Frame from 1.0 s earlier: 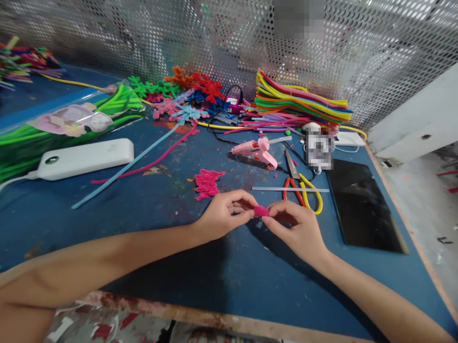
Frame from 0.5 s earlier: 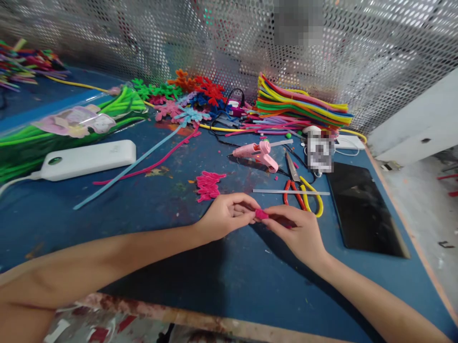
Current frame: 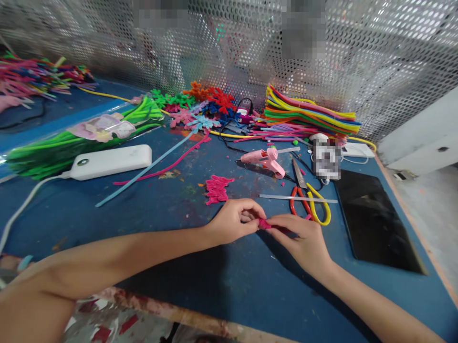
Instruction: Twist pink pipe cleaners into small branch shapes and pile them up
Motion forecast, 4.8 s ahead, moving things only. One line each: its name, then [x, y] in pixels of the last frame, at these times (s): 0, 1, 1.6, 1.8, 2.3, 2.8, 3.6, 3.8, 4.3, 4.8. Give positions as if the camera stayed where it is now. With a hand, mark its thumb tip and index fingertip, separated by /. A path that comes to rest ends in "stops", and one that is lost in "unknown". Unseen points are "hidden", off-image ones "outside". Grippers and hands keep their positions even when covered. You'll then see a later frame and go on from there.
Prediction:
pink pipe cleaner: [264, 224] [263, 225] [266, 223] [264, 225] [263, 223] [263, 227] [264, 224] [263, 222] [265, 212] [273, 220]
left hand: [259, 225]/[264, 221] [260, 228]/[266, 223] [263, 227]/[267, 222] [260, 226]/[265, 224] [261, 227]/[266, 224] [259, 227]/[263, 226] [262, 226]/[263, 223] [265, 228]/[268, 222] [265, 213]/[261, 208] [266, 215]/[263, 209]
right hand: [271, 230]/[264, 226] [271, 232]/[264, 227] [270, 229]/[268, 223] [268, 230]/[265, 226] [269, 229]/[266, 225] [267, 231]/[265, 227] [268, 229]/[268, 225] [269, 225]/[271, 220] [286, 227]/[281, 227] [310, 221]/[303, 218]

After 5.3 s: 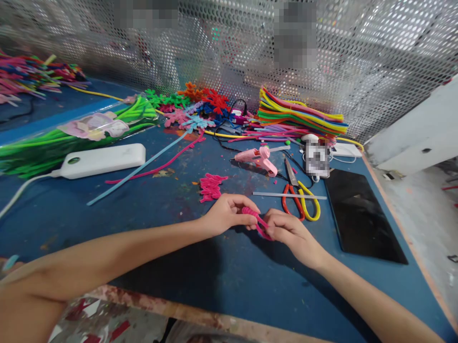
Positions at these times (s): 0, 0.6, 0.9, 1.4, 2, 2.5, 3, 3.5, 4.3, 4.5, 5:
pink pipe cleaner: [257, 219] [257, 212] [259, 215] [256, 214] [257, 240] [261, 225] [266, 221] [267, 225] [260, 224] stops
left hand: [259, 223]/[257, 215] [258, 210]/[257, 204] [259, 216]/[258, 211] [258, 211]/[258, 210] [266, 233]/[260, 234] [265, 225]/[267, 220] [265, 223]/[264, 226] [267, 227]/[264, 230] [263, 234]/[263, 221] [264, 235]/[262, 225] [261, 229]/[261, 223]
right hand: [267, 228]/[275, 244] [260, 224]/[257, 230] [258, 225]/[256, 228] [259, 230]/[269, 218] [266, 224]/[267, 229] [274, 205]/[276, 214] [294, 188]/[297, 199] [294, 188]/[299, 200] [272, 225]/[261, 224] [270, 230]/[262, 230] [270, 227]/[266, 232]

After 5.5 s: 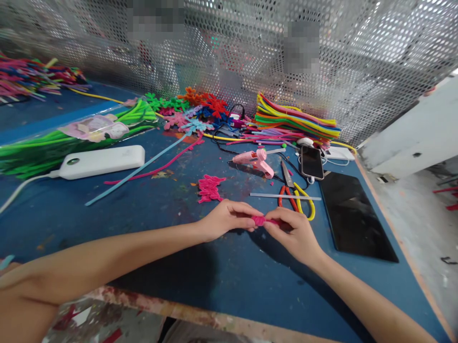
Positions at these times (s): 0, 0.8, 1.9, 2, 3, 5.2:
pink pipe cleaner: [259, 220] [260, 220] [254, 237] [254, 241] [253, 268] [257, 217]
left hand: [257, 226]/[263, 218] [254, 225]/[259, 219] [254, 232]/[254, 231] [254, 235]/[254, 237] [252, 266]/[258, 264] [252, 215]/[256, 216]
right hand: [266, 224]/[262, 225] [266, 223]/[261, 222] [268, 238]/[255, 238] [269, 239]/[254, 239] [255, 261]/[253, 259] unknown

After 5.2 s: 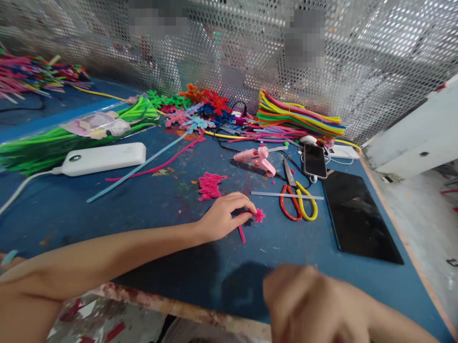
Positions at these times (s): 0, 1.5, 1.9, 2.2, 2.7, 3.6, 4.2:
pink pipe cleaner: [258, 216] [258, 226] [255, 225] [256, 223] [255, 226] stops
left hand: [253, 214]/[256, 215] [255, 225]/[259, 226] [253, 222]/[256, 226] [252, 220]/[253, 222] [253, 222]/[244, 220] [248, 229]/[248, 235] [254, 231]/[246, 226]

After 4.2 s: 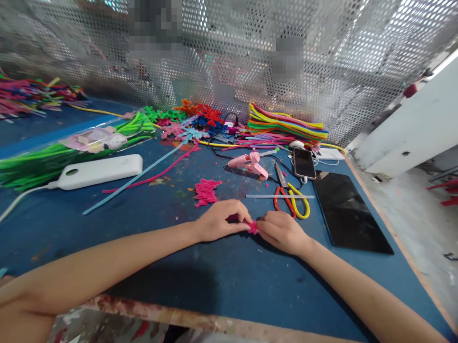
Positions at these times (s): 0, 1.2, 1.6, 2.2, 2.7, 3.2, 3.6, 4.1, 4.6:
pink pipe cleaner: [253, 228] [246, 190] [245, 188] [257, 215] [259, 218] [258, 210] [259, 213] stops
left hand: [250, 230]/[242, 226] [242, 194]/[240, 190] [240, 192]/[238, 188] [251, 220]/[256, 214] [256, 215]/[254, 218] [253, 209]/[255, 208] [256, 215]/[258, 213] [257, 214]/[257, 216] [256, 216]/[255, 218]
right hand: [259, 232]/[257, 232] [271, 204]/[267, 202] [268, 206]/[265, 206] [256, 222]/[254, 216] [259, 222]/[256, 219] [259, 215]/[260, 209] [258, 218]/[258, 214] stops

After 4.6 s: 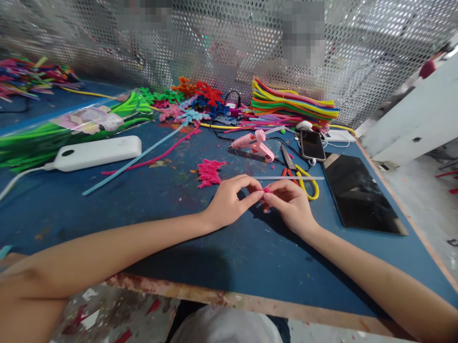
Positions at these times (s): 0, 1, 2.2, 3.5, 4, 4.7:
pink pipe cleaner: [266, 191] [267, 210] [260, 192] stops
left hand: [263, 192]/[262, 195] [265, 207]/[263, 206] [264, 196]/[265, 188] [265, 199]/[266, 194] [264, 194]/[265, 190] [263, 193]/[263, 187]
right hand: [266, 197]/[268, 194] [269, 206]/[267, 205] [270, 193]/[270, 196] [268, 197]/[269, 206] [268, 201]/[267, 200] [269, 190]/[268, 199]

